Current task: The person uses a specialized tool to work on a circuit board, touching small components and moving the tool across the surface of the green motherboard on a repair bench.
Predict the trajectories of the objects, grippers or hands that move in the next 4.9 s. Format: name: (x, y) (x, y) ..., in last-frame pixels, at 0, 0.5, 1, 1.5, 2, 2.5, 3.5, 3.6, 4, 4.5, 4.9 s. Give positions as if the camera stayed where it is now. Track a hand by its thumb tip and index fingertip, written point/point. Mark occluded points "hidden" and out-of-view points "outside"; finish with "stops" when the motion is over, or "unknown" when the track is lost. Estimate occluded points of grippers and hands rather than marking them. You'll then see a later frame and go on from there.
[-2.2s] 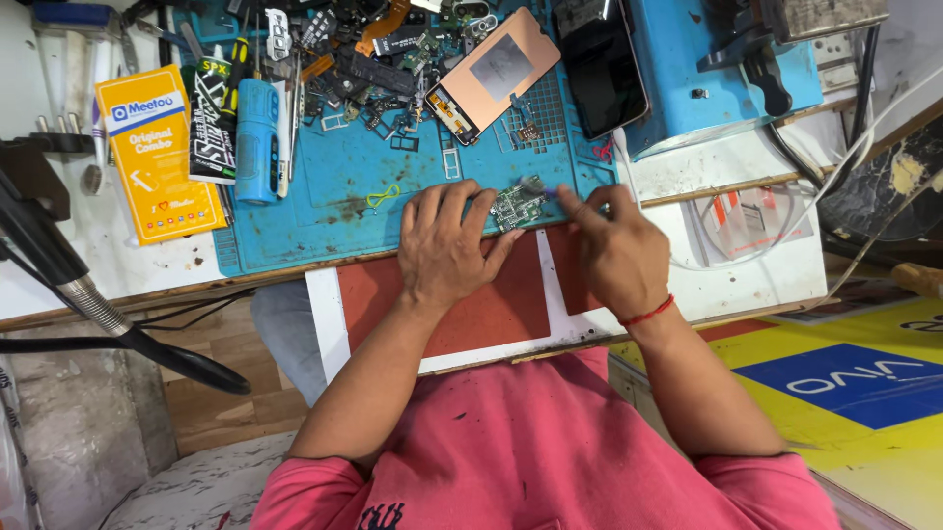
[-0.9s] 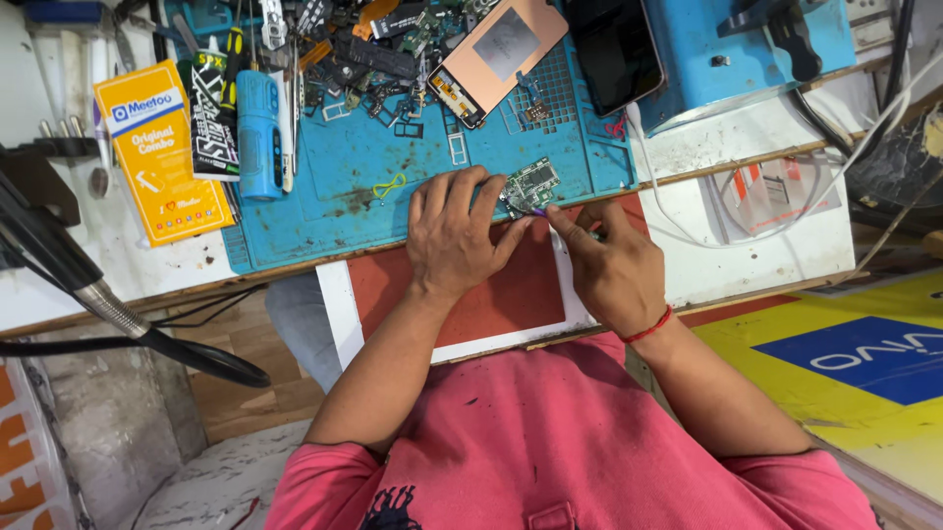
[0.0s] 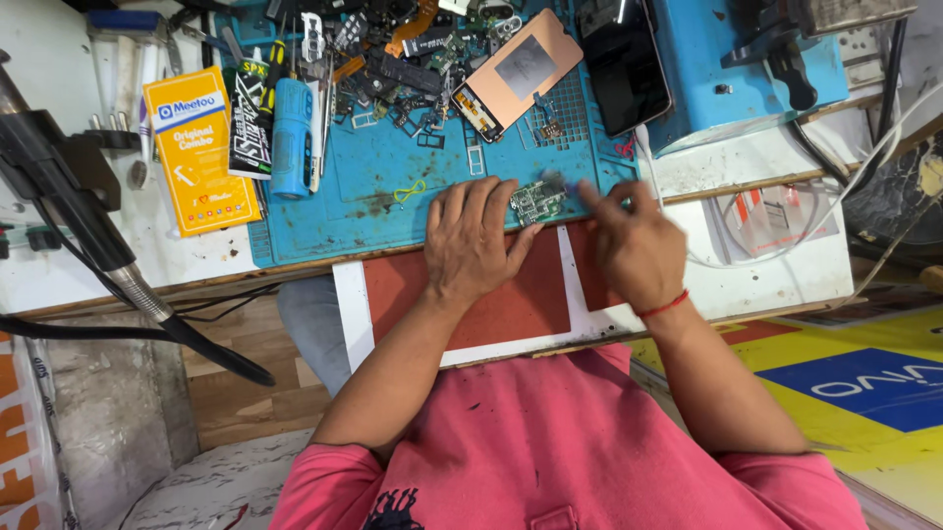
purple toothbrush: (576, 188) (593, 187) (583, 201) (567, 214) (554, 218) (558, 224) (547, 220) (571, 210) (554, 226) (556, 224) (569, 215)
left hand: (539, 223)/(512, 180) (539, 222)/(515, 196) (534, 223)/(514, 199) stops
right hand: (591, 222)/(572, 191) (607, 225)/(590, 201) (605, 226)/(594, 206) (588, 232)/(580, 219) (582, 237)/(570, 223) (582, 236)/(576, 228) (580, 234)/(570, 226) (589, 216)/(586, 217) (588, 237)/(573, 224) stops

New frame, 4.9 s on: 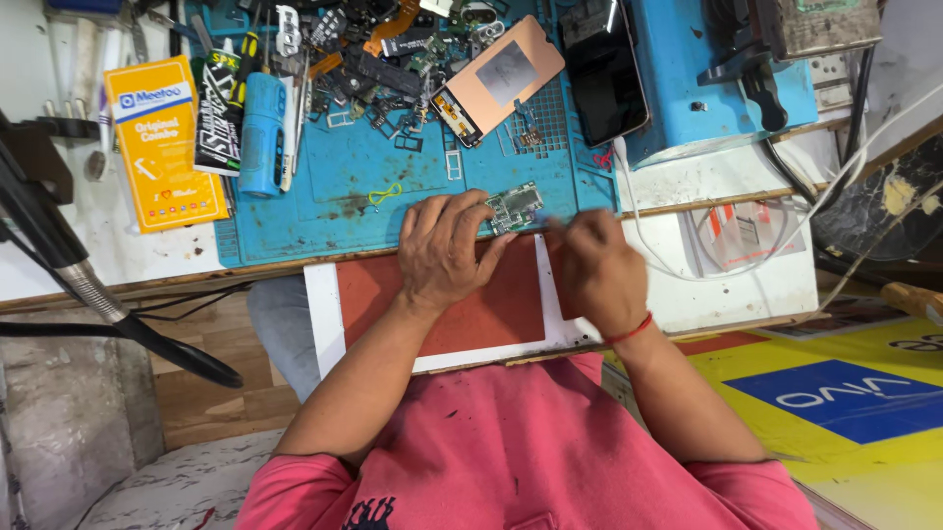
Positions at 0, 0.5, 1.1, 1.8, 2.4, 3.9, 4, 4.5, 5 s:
purple toothbrush: (545, 222) (540, 228) (550, 224) (558, 209) (542, 231) (540, 214) (541, 245) (545, 219) (548, 235)
right hand: (561, 242)/(551, 232) (566, 243)/(557, 234) (574, 233)/(570, 232) (572, 231)/(561, 224) (580, 250)/(561, 233) (550, 273)/(542, 239) (553, 290)/(546, 258) (555, 267)/(546, 232) (583, 274)/(561, 236)

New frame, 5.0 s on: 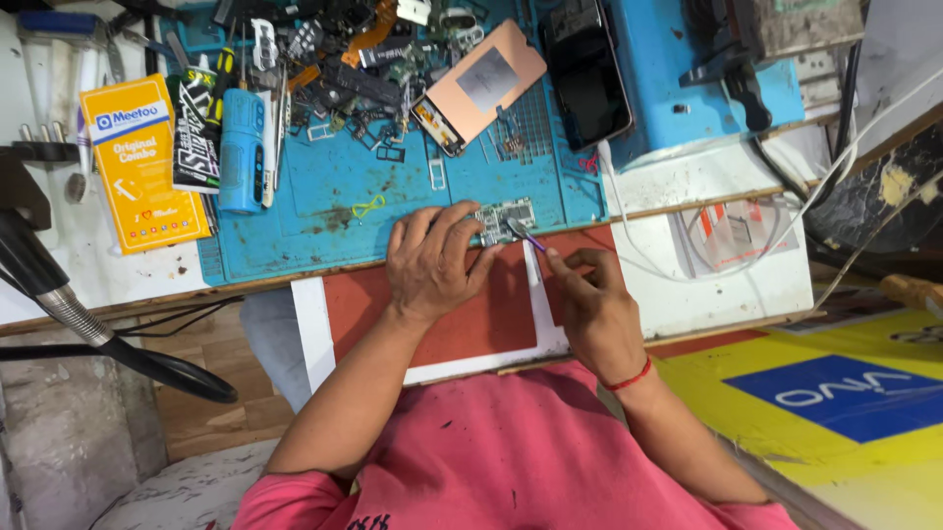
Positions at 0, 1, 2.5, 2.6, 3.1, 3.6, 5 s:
purple toothbrush: (538, 244) (515, 245) (529, 239) (544, 229) (537, 228) (555, 231) (519, 240)
right hand: (574, 283)/(551, 246) (556, 270)/(532, 244) (571, 263)/(545, 239) (567, 271)/(545, 244) (560, 269)/(539, 245) (583, 267)/(565, 249) (552, 256)/(541, 243)

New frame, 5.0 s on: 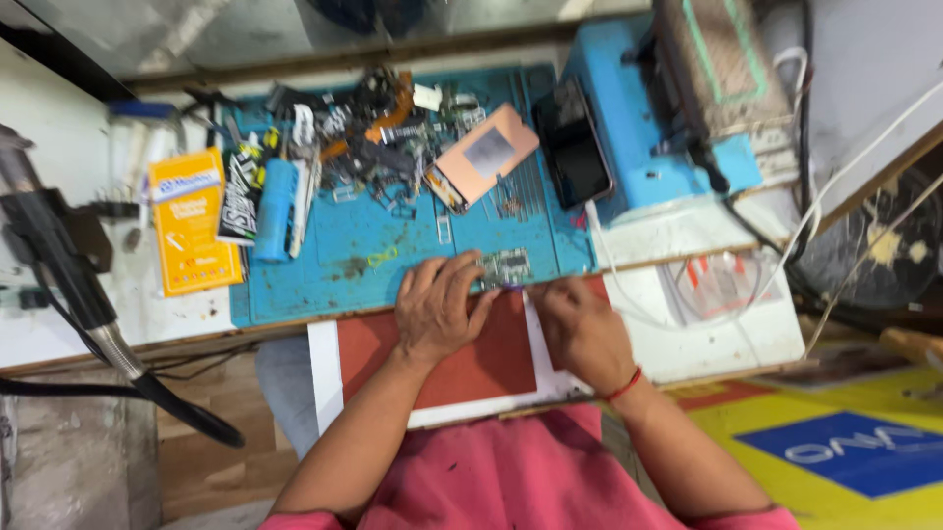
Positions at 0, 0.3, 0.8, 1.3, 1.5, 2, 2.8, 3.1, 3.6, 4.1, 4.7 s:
purple toothbrush: (519, 289) (515, 294) (540, 280) (528, 265) (539, 273) (538, 286) (539, 295) (527, 277) (536, 304) (536, 274) (529, 294)
left hand: (494, 287)/(478, 269) (496, 290)/(479, 269) (499, 288)/(480, 269) (501, 290)/(482, 268) (507, 299)/(503, 284) (502, 291)/(486, 282) (511, 304)/(484, 274) stops
right hand: (549, 303)/(539, 291) (554, 308)/(540, 303) (571, 296)/(553, 280) (557, 295)/(540, 282) (568, 293)/(548, 284) (576, 307)/(558, 291) (562, 338)/(548, 311) (549, 320)/(538, 294) (555, 338)/(542, 306) (562, 317)/(548, 288) (577, 313)/(550, 292)

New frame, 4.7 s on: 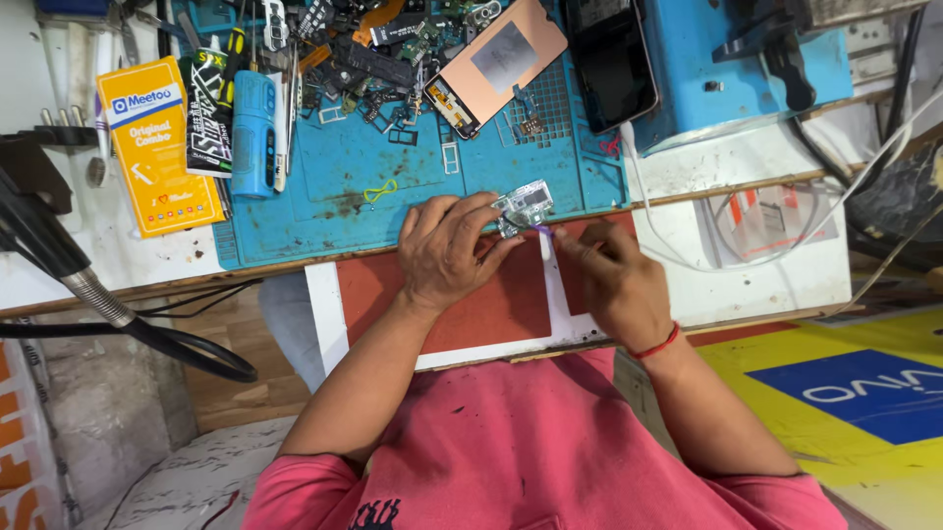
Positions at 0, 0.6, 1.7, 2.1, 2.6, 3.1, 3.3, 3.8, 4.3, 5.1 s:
purple toothbrush: (544, 230) (555, 216) (527, 229) (569, 208) (581, 209) (565, 213) (545, 215) (582, 209) (582, 209) (577, 234)
right hand: (598, 250)/(568, 227) (582, 250)/(556, 225) (572, 251)/(545, 228) (602, 245)/(573, 218) (615, 245)/(594, 220) (598, 242)/(573, 217) (580, 232)/(558, 210) (617, 247)/(588, 221) (608, 259)/(586, 225) (596, 274)/(584, 243)

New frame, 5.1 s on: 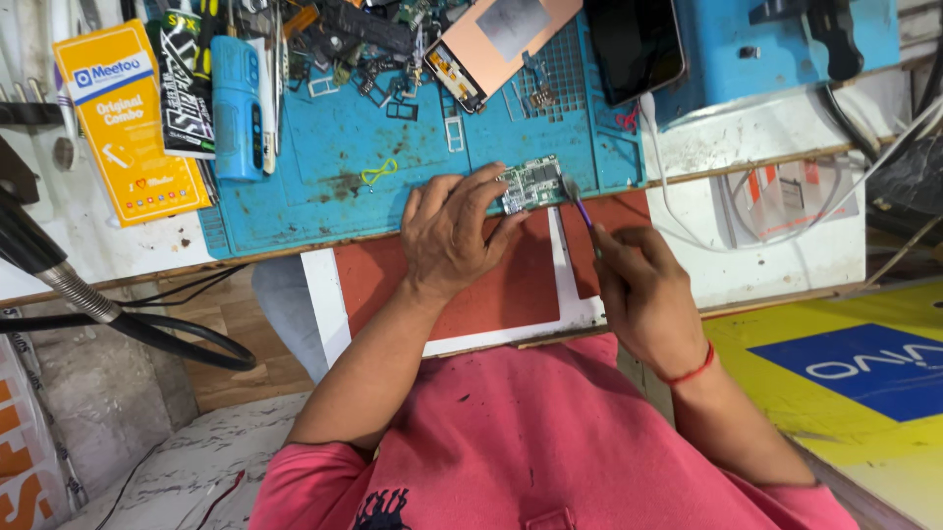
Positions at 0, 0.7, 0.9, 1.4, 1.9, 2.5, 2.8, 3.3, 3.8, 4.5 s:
purple toothbrush: (585, 215) (554, 205) (561, 178) (563, 196) (567, 174) (544, 208) (568, 196) (573, 190) (588, 173) (579, 185)
right hand: (604, 258)/(593, 224) (578, 256)/(565, 223) (579, 235)/(565, 199) (592, 235)/(578, 208) (596, 211)/(578, 180) (584, 228)/(562, 205) (601, 219)/(582, 207) (604, 214)/(590, 192) (614, 217)/(594, 194) (605, 221)/(587, 198)

